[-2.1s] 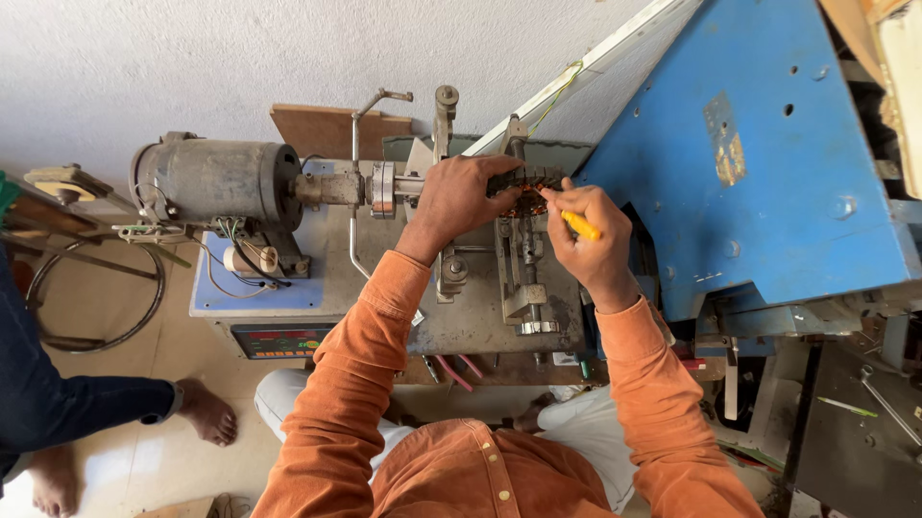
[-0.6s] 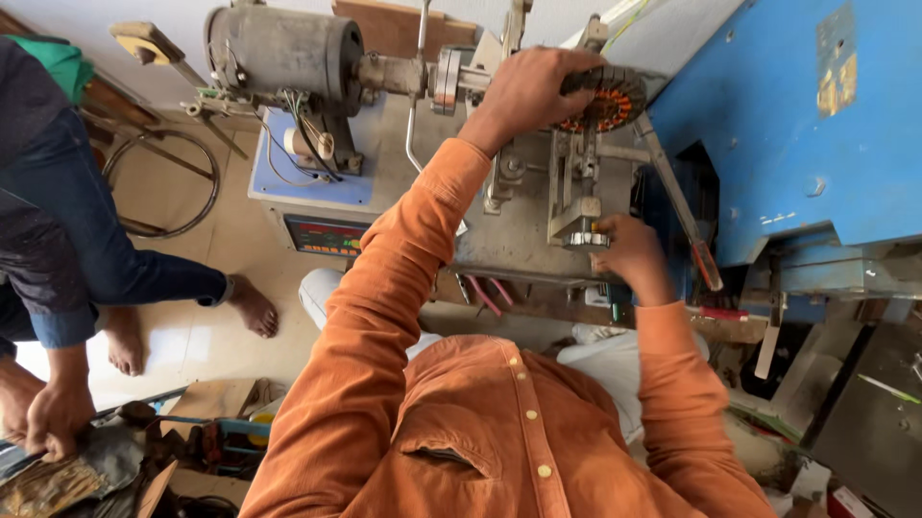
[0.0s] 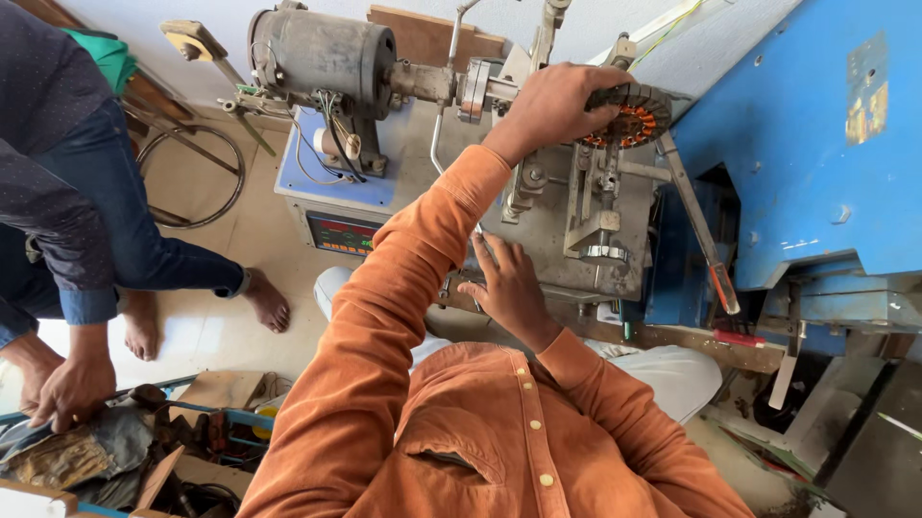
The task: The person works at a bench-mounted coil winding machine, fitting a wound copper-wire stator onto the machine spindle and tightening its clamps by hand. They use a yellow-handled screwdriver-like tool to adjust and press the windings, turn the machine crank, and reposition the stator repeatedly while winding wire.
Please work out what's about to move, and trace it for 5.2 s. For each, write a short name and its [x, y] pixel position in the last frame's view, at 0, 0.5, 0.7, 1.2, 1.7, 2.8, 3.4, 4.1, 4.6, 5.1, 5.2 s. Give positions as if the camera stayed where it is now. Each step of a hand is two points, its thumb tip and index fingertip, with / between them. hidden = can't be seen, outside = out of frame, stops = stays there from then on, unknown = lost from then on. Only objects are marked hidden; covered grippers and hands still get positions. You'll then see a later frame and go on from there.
small white insulation strip: hidden hidden hidden [662, 205] [671, 153] [661, 142] [628, 126] [630, 124] [633, 128] [629, 122] [624, 122]
left hand: [624, 105]/[639, 67] [620, 110]/[633, 74] [606, 117]/[621, 83] [599, 116]/[616, 85] [606, 117]/[623, 86] [603, 121]/[615, 83] [610, 128]/[611, 102] [613, 133]/[618, 107] [622, 132]/[627, 107] [617, 132]/[620, 101] [614, 130]/[611, 97]
right hand: [457, 287]/[471, 229] [503, 293]/[496, 279] [505, 330]/[507, 323] [657, 212]/[668, 192] [671, 152]/[671, 149] [656, 143]/[676, 130] [634, 129]/[637, 129] [638, 131]/[641, 122] [642, 135]/[645, 127] [643, 131]/[666, 94] [627, 134]/[651, 91]

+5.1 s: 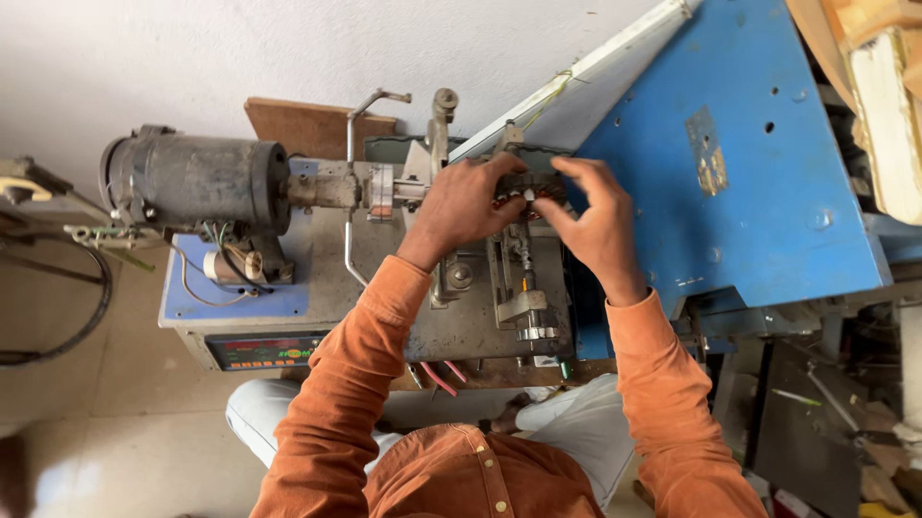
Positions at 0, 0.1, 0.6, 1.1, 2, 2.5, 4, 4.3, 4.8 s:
yellow-handled screwdriver: [526, 292] [526, 292] [526, 292] [526, 292] [526, 292] [537, 288] [570, 208] [567, 215] [576, 209]
left hand: [519, 201]/[515, 173] [516, 200]/[507, 171] [505, 196]/[496, 171] [501, 200]/[511, 170] [506, 189]/[504, 171] [503, 192]/[504, 163] [505, 202]/[504, 176] stops
right hand: [542, 200]/[555, 167] [530, 205]/[542, 166] [518, 194]/[534, 170] [522, 191]/[534, 171] [553, 229]/[561, 223] [534, 305]/[530, 308] [536, 196]/[549, 200] [533, 202]/[547, 204] [545, 196]/[558, 199]

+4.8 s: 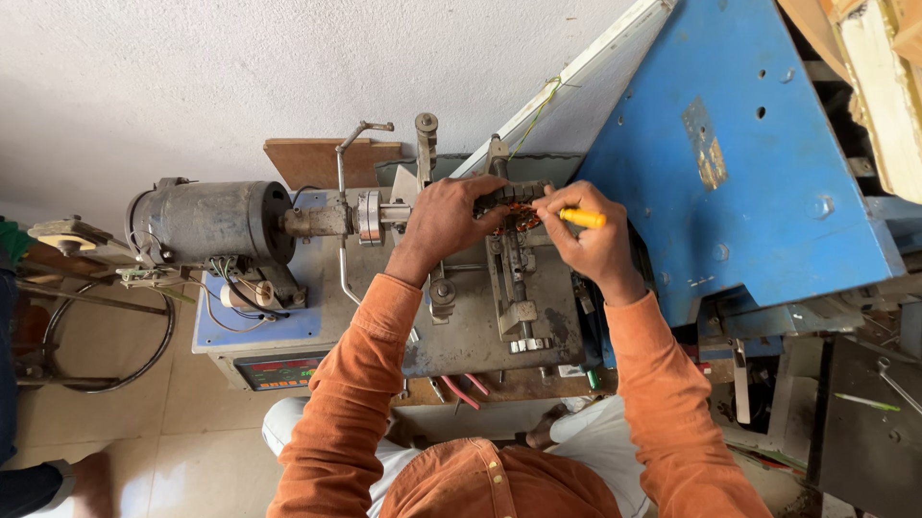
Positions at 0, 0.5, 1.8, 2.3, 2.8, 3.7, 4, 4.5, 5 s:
yellow-handled screwdriver: [573, 216] [557, 254] [531, 296] stops
small white insulation strip: hidden hidden hidden [519, 398] [556, 350] [559, 256] [533, 204] [524, 209] [523, 208]
right hand: [542, 205]/[555, 207] [529, 232]/[543, 232] [430, 381]/[421, 372] [522, 402]/[523, 391] [560, 353]/[564, 346] [555, 256]/[574, 246] [536, 205]/[544, 203] [533, 212]/[536, 212] [531, 210]/[532, 206]

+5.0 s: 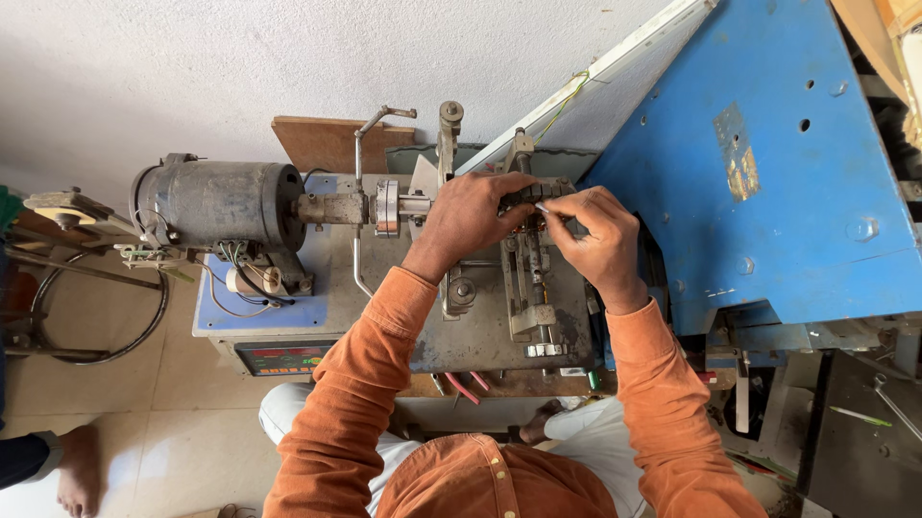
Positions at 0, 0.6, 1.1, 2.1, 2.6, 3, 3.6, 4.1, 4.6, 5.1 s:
yellow-handled screwdriver: [545, 299] [545, 299] [545, 299] [545, 299] [545, 299] [545, 299] [545, 299] [545, 299] [564, 284] [593, 206]
left hand: [531, 210]/[532, 182] [535, 211]/[537, 182] [539, 212]/[543, 182] [530, 212]/[526, 182] [526, 209]/[520, 182] [521, 211]/[525, 179] [520, 211]/[525, 181] [508, 207]/[510, 177] [518, 199]/[515, 170] [511, 204]/[514, 177]
right hand: [549, 209]/[552, 205] [551, 209]/[552, 208] [553, 213]/[554, 210] [541, 209]/[548, 176] [537, 201]/[548, 174] [536, 200]/[548, 175] [534, 200]/[546, 178] [575, 235]/[579, 229] [552, 303]/[554, 304] [553, 194]/[570, 193]

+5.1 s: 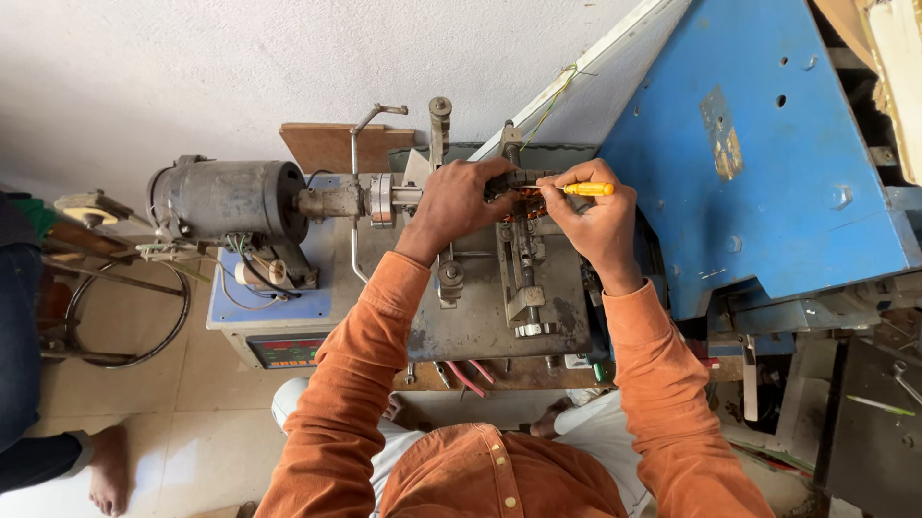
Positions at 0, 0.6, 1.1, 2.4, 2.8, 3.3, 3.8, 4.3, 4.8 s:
yellow-handled screwdriver: [576, 189] [578, 212] [593, 194] [588, 205] [579, 180] [587, 208] [585, 223] [547, 292] [545, 309]
left hand: [507, 197]/[510, 171] [510, 207]/[509, 176] [508, 199]/[510, 169] [522, 200]/[520, 172] [520, 201]/[521, 172] [519, 201]/[520, 172] [516, 203]/[522, 175] [524, 175]/[524, 144] [392, 274]/[386, 253]
right hand: [545, 184]/[561, 182] [543, 201]/[558, 205] [560, 191]/[574, 188] [554, 196]/[575, 199] [549, 186]/[567, 183] [552, 208]/[569, 206] [552, 216]/[572, 215] [541, 301]/[543, 288] [535, 199]/[540, 187]

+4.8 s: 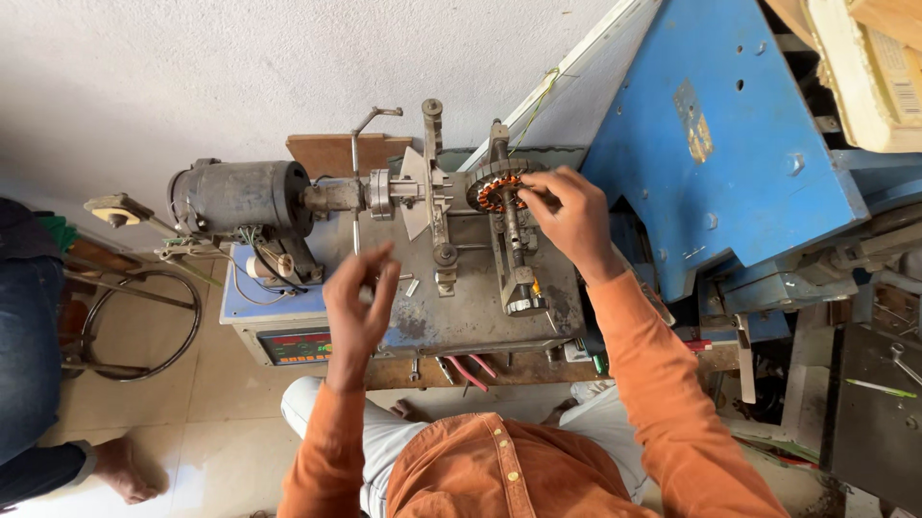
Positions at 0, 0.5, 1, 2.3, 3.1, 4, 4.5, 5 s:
small white insulation strip: [412, 288] [412, 288] hidden [426, 295] hidden [421, 307] [425, 323] [428, 335]
left hand: [393, 267]/[387, 247] [402, 320]/[400, 307] [419, 275]/[415, 267] [425, 300]/[423, 292] [426, 319]/[423, 300] [426, 313]/[423, 301] [426, 319]/[423, 309] [426, 334]/[422, 323]
right hand: [526, 193]/[529, 181] [525, 183]/[527, 182] [583, 193]/[586, 183] [473, 402]/[476, 397] [403, 381]/[414, 292] [398, 355]/[420, 282] [409, 359]/[418, 303] [420, 344]/[422, 333]

